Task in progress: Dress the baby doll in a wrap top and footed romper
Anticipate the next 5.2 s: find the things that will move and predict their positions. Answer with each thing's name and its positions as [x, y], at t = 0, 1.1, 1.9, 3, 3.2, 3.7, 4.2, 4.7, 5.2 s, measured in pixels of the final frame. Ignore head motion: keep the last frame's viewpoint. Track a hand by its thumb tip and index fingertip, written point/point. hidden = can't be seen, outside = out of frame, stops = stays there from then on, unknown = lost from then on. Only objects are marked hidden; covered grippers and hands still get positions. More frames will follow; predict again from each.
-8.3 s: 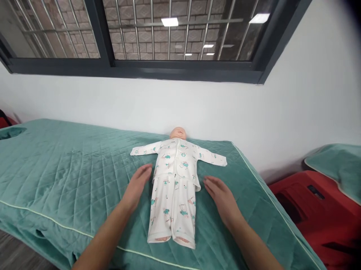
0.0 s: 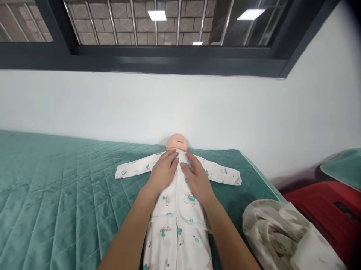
left hand: [177, 157]/[181, 152] [176, 158]/[181, 151] [176, 158]/[179, 159] [176, 163]/[182, 165] [178, 165]/[181, 165] [177, 163]/[172, 171] [176, 182]/[178, 185] [175, 187]/[178, 184] [175, 183]/[172, 184]
right hand: [183, 159]/[185, 150] [178, 163]/[175, 155] [182, 160]/[181, 154] [185, 173]/[180, 167] [185, 173]/[179, 168] [184, 172]/[185, 167] [180, 184]/[181, 166] [178, 184]/[180, 166] [177, 182]/[175, 179]

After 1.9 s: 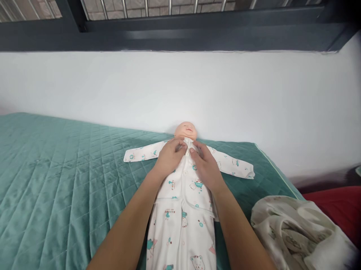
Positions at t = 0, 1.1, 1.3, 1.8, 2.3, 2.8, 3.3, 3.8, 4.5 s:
white printed baby top: [185, 174] [183, 172] [184, 174] [185, 173] [185, 172] [183, 171] [182, 170] [209, 169] [233, 174]
left hand: [185, 146]/[189, 147] [185, 151]/[191, 153] [187, 153]/[190, 153] [187, 150]/[181, 158] [184, 170]/[186, 172] [183, 175]/[186, 172] [183, 170]/[180, 171] [161, 150]/[159, 151] [160, 151]/[160, 144]
right hand: [191, 148]/[191, 142] [194, 161]/[189, 155] [194, 161]/[188, 156] [193, 160]/[195, 156] [189, 173]/[190, 154] [186, 172]/[189, 154] [185, 170]/[183, 167] [212, 154]/[208, 156] [209, 157]/[204, 151]

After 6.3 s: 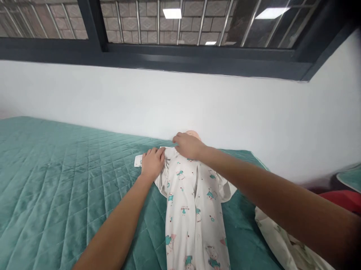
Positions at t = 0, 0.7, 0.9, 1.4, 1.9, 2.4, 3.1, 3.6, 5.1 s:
white printed baby top: [165, 171] [164, 175] [164, 176] [164, 178] [164, 177] [218, 169] [222, 174] [226, 181] [224, 181]
baby doll: [193, 185] [194, 186] [199, 186] [197, 186] [197, 187] [197, 187] [197, 187] [188, 180] [179, 180]
left hand: [163, 153]/[165, 148] [156, 154]/[161, 147] [155, 157]/[160, 151] [155, 157]/[156, 149] [157, 160]/[161, 150] [157, 159]/[159, 151] [180, 157]/[184, 149] [221, 166]/[219, 165] [210, 159]/[209, 152]
right hand: [178, 145]/[175, 144] [170, 154]/[166, 150] [176, 151]/[173, 149] [172, 154]/[170, 150] [200, 148]/[195, 146] [222, 165]/[215, 155] [227, 164]/[226, 161] [230, 165]/[227, 162] [237, 162]/[236, 162]

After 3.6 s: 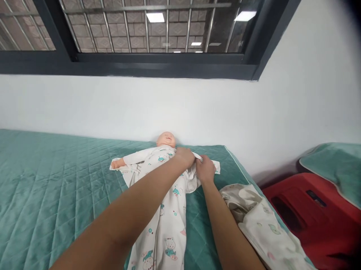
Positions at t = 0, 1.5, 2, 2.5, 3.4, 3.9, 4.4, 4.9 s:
white printed baby pants: [168, 218] [168, 218] [168, 218] [168, 218] [154, 201] [154, 193] [156, 198] [155, 204]
baby doll: [164, 177] [155, 178] [154, 180] [152, 176] stops
left hand: [191, 161]/[191, 160] [179, 155]/[180, 149] [180, 160]/[181, 154] [140, 181]/[138, 170] [147, 151]/[147, 149] [153, 156]/[153, 152] [154, 155]/[153, 157] [150, 154]/[149, 156]
right hand: [200, 159]/[199, 157] [205, 156]/[205, 156] [203, 156]/[201, 153] [204, 155]/[204, 152] [206, 154]/[207, 152] [205, 155]/[207, 153] [208, 155]/[210, 154] [161, 163]/[164, 154]

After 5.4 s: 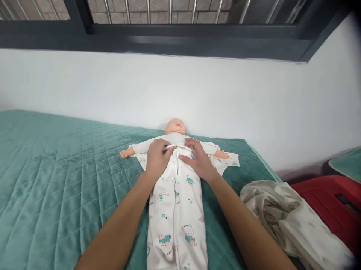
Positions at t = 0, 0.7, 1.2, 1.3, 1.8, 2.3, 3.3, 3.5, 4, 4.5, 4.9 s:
white printed baby pants: [177, 206] [177, 215] [176, 214] [177, 215] [178, 212] [176, 212] [174, 200] [176, 204] [171, 213] [174, 232] [175, 239]
left hand: [173, 146]/[170, 149] [164, 168]/[161, 168] [154, 160]/[156, 168] [154, 160]/[155, 168] [154, 170]/[158, 164] [154, 168]/[153, 168] [159, 163]/[160, 161] [156, 180]/[158, 174] [152, 187]/[161, 176] [152, 234]/[157, 219] [162, 268]/[162, 234]
right hand: [181, 156]/[185, 147] [187, 169]/[188, 165] [189, 169]/[188, 162] [188, 169]/[187, 160] [183, 170]/[190, 169] [188, 174]/[197, 178] [190, 175]/[195, 168] [192, 173]/[198, 170] [188, 212]/[194, 218] [195, 240]/[194, 246] outside/[187, 243]

